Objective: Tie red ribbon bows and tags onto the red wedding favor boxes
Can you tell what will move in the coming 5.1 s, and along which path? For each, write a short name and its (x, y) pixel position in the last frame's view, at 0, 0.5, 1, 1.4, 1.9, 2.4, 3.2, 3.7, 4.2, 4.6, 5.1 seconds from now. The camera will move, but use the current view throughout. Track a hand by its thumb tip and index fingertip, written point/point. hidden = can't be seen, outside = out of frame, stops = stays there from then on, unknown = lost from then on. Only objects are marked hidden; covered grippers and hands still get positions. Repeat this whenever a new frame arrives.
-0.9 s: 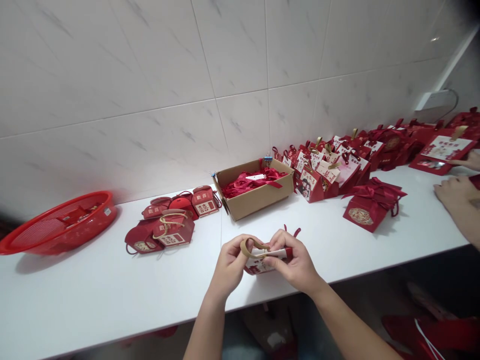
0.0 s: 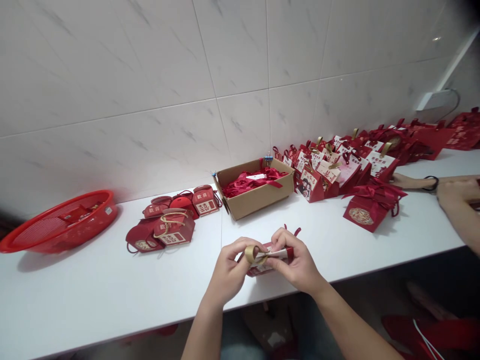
red favor box with white tag and gold loop: (267, 260) (267, 249) (267, 251) (266, 250) (265, 254) (256, 267) (262, 256) (287, 233) (314, 207) (326, 197) (331, 197)
left hand: (257, 248)/(265, 255) (262, 268)/(267, 258) (261, 265)/(267, 262) (262, 268)/(266, 263) (257, 264)/(252, 253) (256, 255)/(247, 245) (256, 253)/(245, 239) (255, 258)/(249, 245) (257, 259)/(253, 249) stops
right hand: (267, 259)/(278, 258) (270, 261)/(283, 261) (268, 262)/(274, 259) (268, 265)/(272, 262) (268, 261)/(272, 257) (263, 257)/(264, 253) (268, 268)/(271, 239) unknown

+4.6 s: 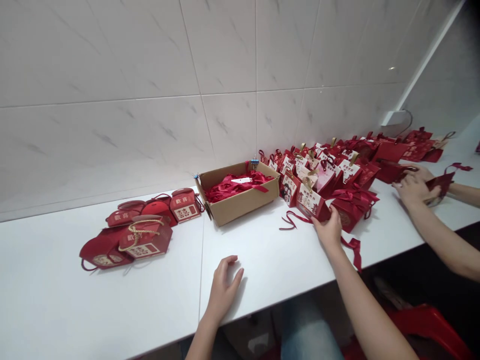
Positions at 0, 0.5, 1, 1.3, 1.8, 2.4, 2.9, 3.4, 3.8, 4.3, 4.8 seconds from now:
red favor box with gold rope handles: (147, 238) (147, 238) (147, 238) (148, 237) (147, 239) (227, 255) stops
long red satin ribbon: (354, 249) (359, 257) (296, 265) (304, 271) (317, 279) (317, 282) (296, 285) (254, 303) (289, 308) (299, 302) (314, 292)
left hand: (241, 270)/(238, 261) (240, 271)/(238, 262) (222, 265)/(218, 256) (155, 239)/(133, 237) (175, 251)/(182, 251) (210, 277)/(218, 260) (188, 248)/(183, 245) (218, 292)/(210, 320) outside unknown
right hand: (314, 216)/(330, 205) (324, 236)/(326, 234) (303, 251)/(301, 248) (323, 259)/(322, 250) (325, 262)/(324, 249) (337, 244)/(327, 261) (292, 262)/(306, 275) (298, 307)/(300, 303) (328, 256)/(321, 256) (335, 255)/(322, 247) (337, 243)/(332, 262)

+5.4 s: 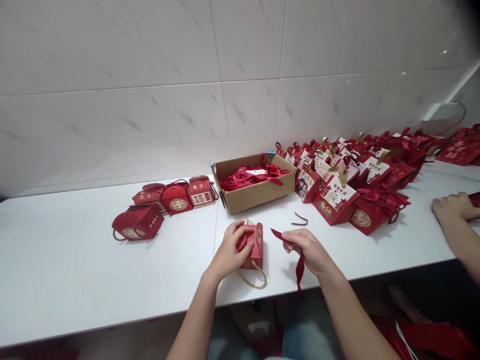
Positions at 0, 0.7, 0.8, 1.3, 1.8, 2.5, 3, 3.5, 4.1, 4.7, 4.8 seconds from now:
red favor box with gold rope handles: (251, 247) (256, 259) (255, 258) (252, 259) stops
long red satin ribbon: (299, 260) (289, 265) (289, 264) (275, 260) (268, 239) (255, 254) (255, 253) stops
left hand: (251, 242)/(255, 231) (258, 253)/(264, 241) (253, 244)/(261, 240) (242, 230)/(243, 239) (233, 241)/(233, 239) (227, 245)/(225, 244) (228, 246)/(226, 243) (228, 248)/(226, 244) stops
right hand: (281, 234)/(291, 251) (272, 245)/(282, 259) (269, 244)/(280, 259) (266, 235)/(269, 240) (264, 213)/(262, 216) (245, 242)/(246, 251) (244, 239)/(244, 248) (244, 236)/(245, 246) (244, 238)/(246, 251) (244, 238)/(242, 249) (243, 237)/(243, 248)

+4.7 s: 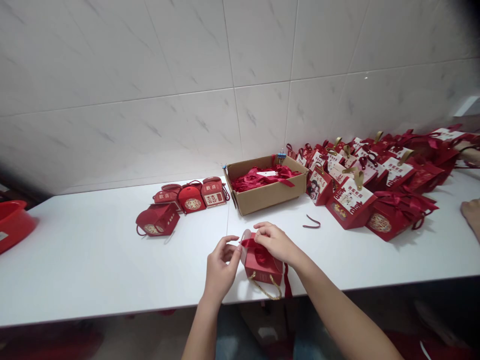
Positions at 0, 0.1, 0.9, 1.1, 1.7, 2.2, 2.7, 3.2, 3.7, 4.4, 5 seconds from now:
long red satin ribbon: (263, 249) (262, 249) (262, 250) (245, 240) (265, 241) (266, 242) (266, 240) (264, 244) (263, 243) (265, 240) (263, 184)
left hand: (241, 247)/(239, 241) (240, 247)/(239, 241) (241, 241)/(241, 245) (205, 230)/(204, 232) (233, 258)/(246, 264) (232, 226)/(235, 222) (228, 211)/(230, 209) (232, 182)/(238, 181) (235, 187)/(233, 182) (238, 188)/(236, 183) (262, 192)/(255, 185)
right hand: (255, 236)/(253, 247) (254, 235)/(254, 246) (255, 233)/(256, 245) (277, 226)/(275, 228) (297, 283)/(284, 280) (308, 236)/(303, 232) (300, 208)/(295, 205) (284, 193)/(278, 194) (292, 188)/(293, 181) (291, 179)/(292, 178) (266, 187)/(263, 186)

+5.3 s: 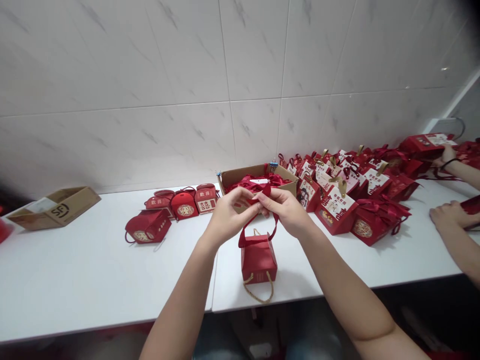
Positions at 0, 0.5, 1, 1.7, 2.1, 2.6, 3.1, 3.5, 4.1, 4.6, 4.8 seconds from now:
long red satin ribbon: (259, 194) (246, 218) (250, 215) (257, 239) (258, 248) (258, 248) (258, 248) (262, 248) (261, 245) (265, 244) (266, 247)
left hand: (262, 207)/(259, 202) (240, 218)/(254, 220) (251, 213)/(245, 213) (195, 245)/(186, 243) (193, 264)/(187, 262) (185, 265)/(183, 263) (250, 251)/(251, 246) (255, 252)/(256, 246) (258, 251)/(260, 242) (262, 240)/(262, 239) (263, 239)/(262, 237)
right hand: (259, 196)/(260, 208) (265, 218)/(251, 222) (259, 213)/(250, 215) (305, 232)/(304, 239) (310, 251)/(320, 266) (318, 250)/(318, 256) (274, 244)/(271, 242) (280, 243)/(282, 253) (275, 247)/(268, 243) (269, 246)/(267, 242) (266, 248)/(261, 236)

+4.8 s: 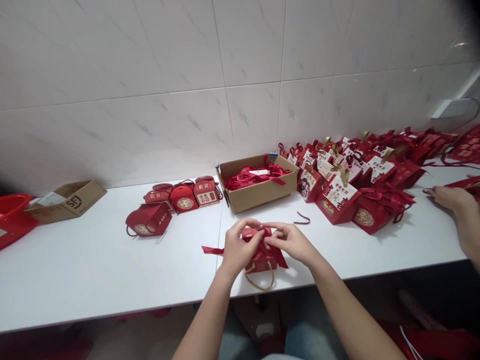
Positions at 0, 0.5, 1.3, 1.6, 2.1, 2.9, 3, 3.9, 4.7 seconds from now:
long red satin ribbon: (265, 238) (260, 237) (254, 231) (254, 231) (254, 233) stops
left hand: (262, 230)/(261, 229) (246, 237)/(240, 249) (243, 219)/(241, 226) (252, 236)/(252, 235) (254, 239)/(254, 234) (253, 238)/(256, 229) (253, 237)/(255, 228) (255, 240)/(255, 240) (249, 237)/(253, 238)
right hand: (264, 239)/(260, 227) (261, 235)/(258, 237) (256, 234)/(254, 243) (259, 234)/(255, 235) (258, 236)/(254, 234) (261, 234)/(258, 236) (260, 235)/(257, 237) (259, 234)/(257, 242) (264, 236)/(253, 225)

